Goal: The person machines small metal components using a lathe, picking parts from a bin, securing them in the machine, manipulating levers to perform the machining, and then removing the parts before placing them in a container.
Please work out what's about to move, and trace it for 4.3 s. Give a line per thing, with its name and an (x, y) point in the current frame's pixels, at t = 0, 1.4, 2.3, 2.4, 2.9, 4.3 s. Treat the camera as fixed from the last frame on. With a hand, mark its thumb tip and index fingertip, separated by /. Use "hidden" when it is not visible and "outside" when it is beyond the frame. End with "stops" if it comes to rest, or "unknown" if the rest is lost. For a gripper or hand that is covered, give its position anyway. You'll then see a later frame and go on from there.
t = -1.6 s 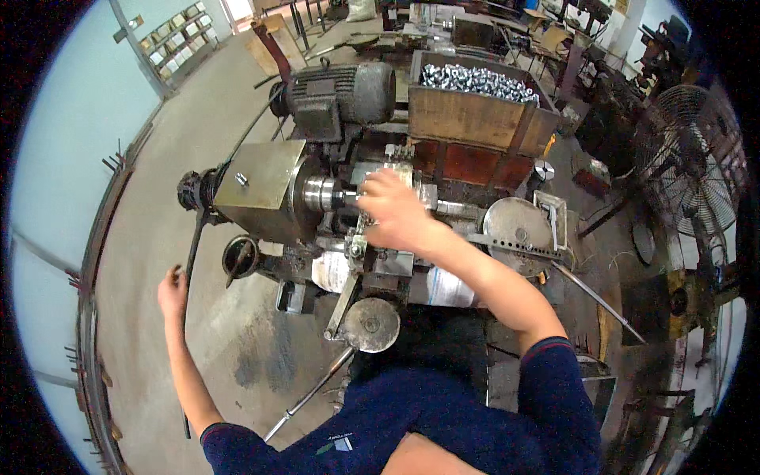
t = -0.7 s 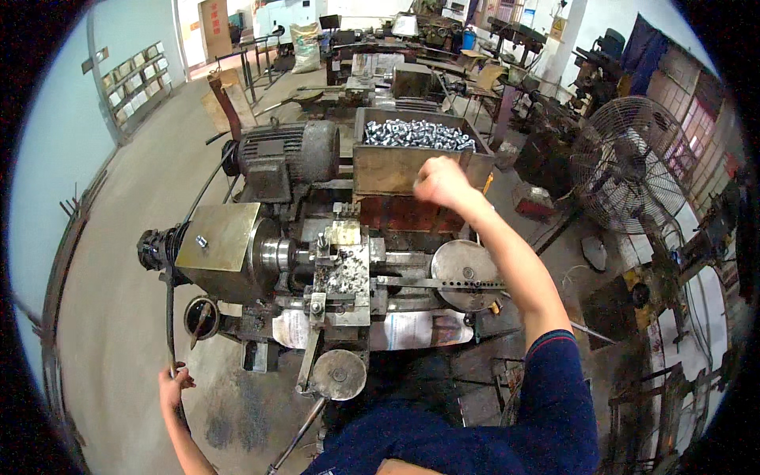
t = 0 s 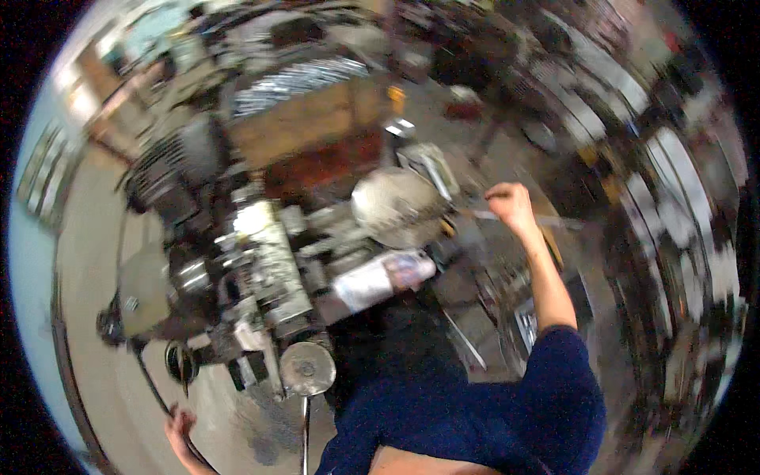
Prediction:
small shiny metal part: hidden hidden hidden hidden (544, 294) (230, 257)
left hand: (175, 412)/(175, 406) (186, 408)/(190, 401) (187, 408)/(189, 402) (187, 409)/(188, 402) (191, 402)/(187, 394) (181, 398)/(167, 390)
right hand: (491, 205)/(490, 192) (541, 313)/(544, 313) (541, 307)/(549, 307) (541, 307)/(549, 306) (540, 298)/(542, 295) (244, 288)/(235, 273)

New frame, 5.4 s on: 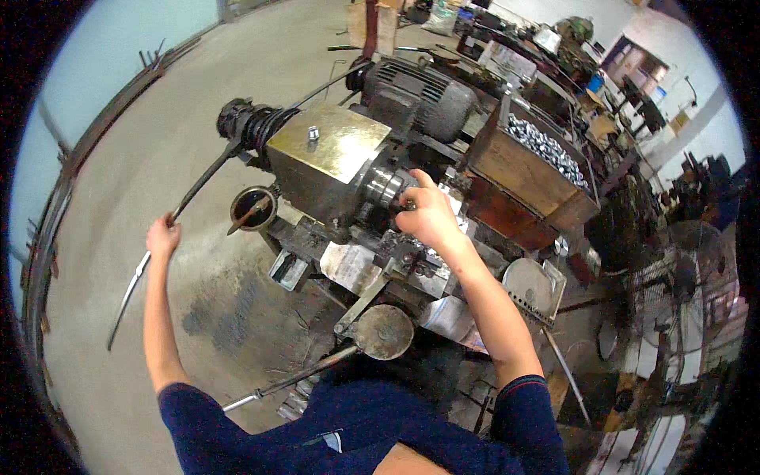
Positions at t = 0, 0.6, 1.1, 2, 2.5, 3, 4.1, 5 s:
long curved clamping lever: (170, 221) (180, 228) (180, 228) (180, 228) (180, 228) (180, 228) (224, 206) (236, 197)
steel feed lever on round disc: (566, 370) (572, 379) (527, 399) (541, 393) (569, 370) (577, 376) stops
lathe carriage with tool post: (427, 252) (427, 252) (412, 240) (407, 237) (410, 240) (435, 241) stops
small shiny metal part: (405, 198) (395, 200) (395, 200) (395, 200) (395, 200) (395, 200) (568, 154) hidden
left hand: (175, 221)/(171, 217) (270, 266)/(269, 259) (247, 299)/(243, 294) (270, 268)/(264, 254) (279, 275)/(270, 267) (239, 239)/(238, 228) (219, 239)/(216, 239) (232, 221)/(228, 219)
right hand: (409, 219)/(410, 205) (552, 344)/(562, 328) (525, 419)/(539, 413) (544, 406)/(550, 405) (568, 375)/(582, 369) (515, 301)/(528, 276) (559, 177)/(569, 165) (509, 459)/(508, 462)

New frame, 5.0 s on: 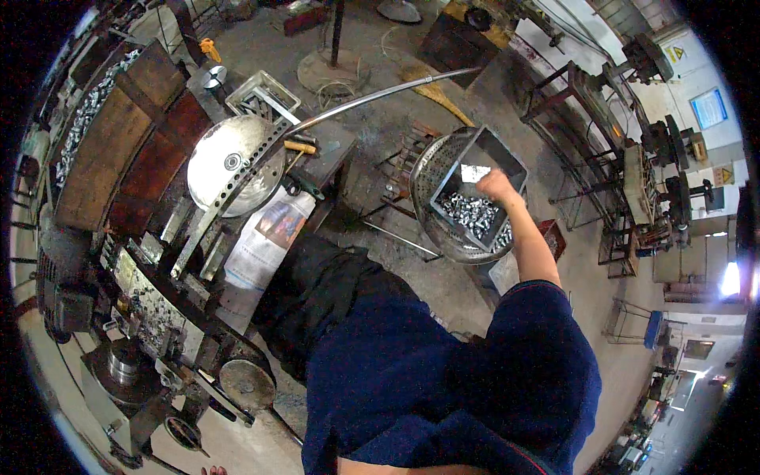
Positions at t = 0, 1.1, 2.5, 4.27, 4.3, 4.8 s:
long curved clamping lever: (172, 468) (172, 468) outside outside stops
lathe carriage with tool post: (157, 306) (157, 306) (157, 306) (157, 306) (157, 306) (177, 282)
small shiny metal part: hidden (454, 193) (128, 342) stops
left hand: (200, 458)/(201, 455) (201, 469)/(202, 466) outside (240, 407)/(230, 414) (239, 401)/(230, 407) (237, 419)/(229, 420)
right hand: (477, 182)/(480, 183) (459, 193)/(460, 193) (140, 355)/(134, 339) (298, 428)/(240, 445) (294, 394)/(230, 407) (393, 96)/(385, 79)

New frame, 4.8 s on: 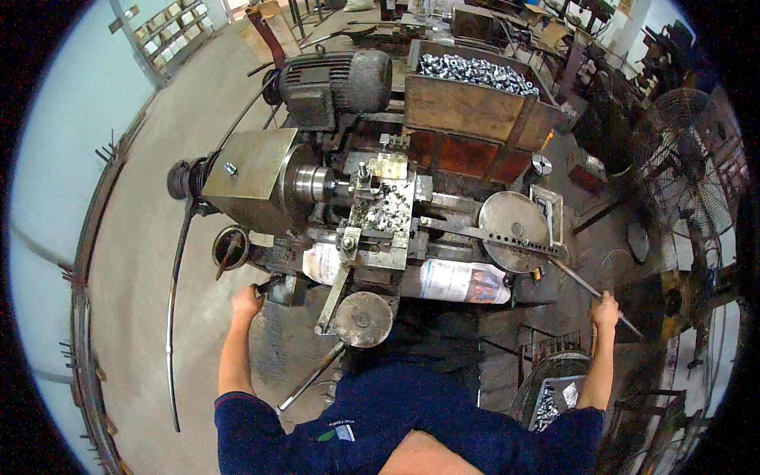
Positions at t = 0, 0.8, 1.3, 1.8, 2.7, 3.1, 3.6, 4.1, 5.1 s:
long curved clamping lever: (172, 291) (172, 291) (172, 291) (172, 291) (195, 278) (196, 270) (194, 267) (186, 251) (186, 251)
steel feed lever on round disc: (597, 294) (538, 343) (586, 304) (594, 303) (599, 307) stops
small shiny metal part: (341, 188) (341, 188) (341, 188) (341, 188) (332, 182) (466, 120) hidden hidden hidden
left hand: (263, 298)/(256, 288) (265, 294)/(258, 284) (288, 289)/(279, 294) (276, 303)/(269, 296) (207, 310)/(198, 313) (208, 300)/(209, 297) (205, 300)/(206, 297) (198, 272)/(202, 269) (203, 265)/(204, 262)
right hand: (598, 306)/(605, 291) (534, 375)/(542, 373) (591, 315)/(599, 313) (553, 298)/(567, 272) (340, 215)/(342, 198) (475, 152)/(479, 135) (545, 149)/(550, 133) (585, 375)/(587, 372) (546, 392)/(545, 392)

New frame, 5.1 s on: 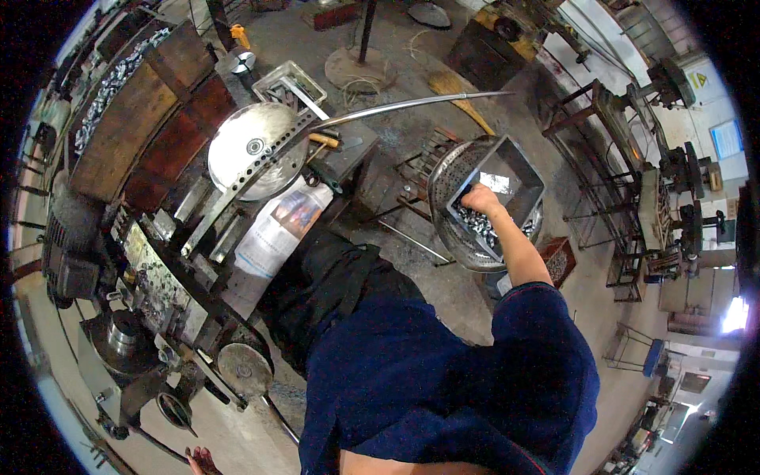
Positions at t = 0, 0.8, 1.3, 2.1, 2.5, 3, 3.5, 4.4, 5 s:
long curved clamping lever: (169, 452) (177, 454) (176, 449) (208, 460) (213, 462) outside outside stops
steel feed lever on round disc: (416, 102) (416, 102) (416, 102) (416, 102) (416, 102) (416, 102) (411, 107) (409, 181) (419, 93)
lathe carriage with tool post: (160, 285) (160, 285) (160, 285) (160, 285) (160, 285) (160, 285) (160, 285) (173, 278) (175, 277)
small shiny metal part: (464, 202) (484, 180) (205, 221) (138, 290) (137, 278) (137, 287) (140, 297) stops
left hand: (183, 445)/(183, 440) (187, 451)/(187, 446) (193, 457)/(192, 452) (217, 459)/(218, 460) (212, 457)/(212, 464) outside (227, 396)/(220, 394) (245, 405)/(243, 404) (227, 375)/(230, 385)
right hand: (469, 199)/(468, 200) (483, 184)/(487, 182) (237, 269)/(217, 255) (146, 314)/(140, 306) (140, 322)/(135, 308) (142, 327)/(131, 318) (292, 153)/(276, 134) (436, 217)/(440, 203) (428, 96)/(433, 88)

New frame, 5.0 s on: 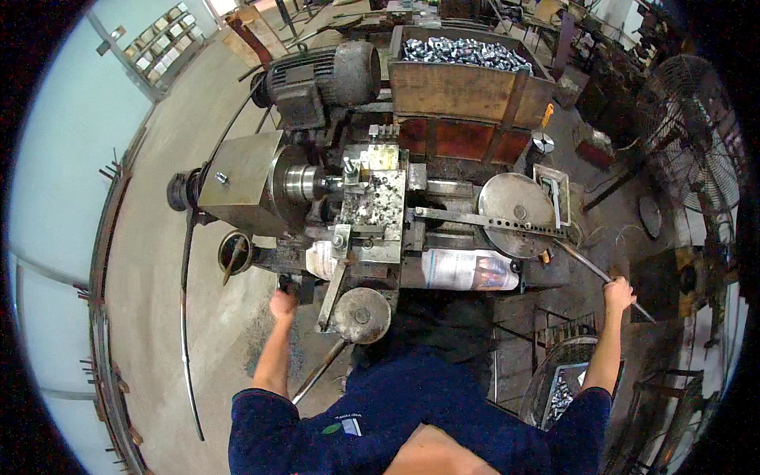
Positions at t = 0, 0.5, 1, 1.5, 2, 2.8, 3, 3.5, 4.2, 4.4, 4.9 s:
long curved clamping lever: (184, 299) (184, 299) (184, 299) (207, 306) (203, 288) (203, 262) (203, 262) (203, 262) (202, 291) (201, 307) (197, 328)
small shiny metal part: (332, 183) (332, 183) (323, 181) (333, 178) (451, 52) hidden hidden hidden hidden hidden hidden
small shiny metal part: hidden hidden hidden hidden hidden hidden hidden (557, 371) (575, 283) (409, 203) (326, 180)
left hand: (295, 287)/(286, 294) (283, 298)/(275, 292) (167, 335)/(169, 340) (219, 340)/(211, 340) (216, 310)/(217, 309) (202, 294)/(214, 294) (201, 290)/(210, 289) (204, 279)/(208, 280) (212, 300)/(211, 295) (218, 315)/(209, 311) (222, 333)/(214, 335)
right hand: (612, 287)/(618, 284) (575, 260)/(585, 238) (328, 212)/(325, 195) (341, 196)/(344, 182) (452, 75)/(446, 54) (566, 376)/(568, 372) (556, 373)/(558, 372) (560, 370)/(563, 373) (572, 316)/(571, 292) (437, 243)/(416, 217) (332, 204)/(336, 188)

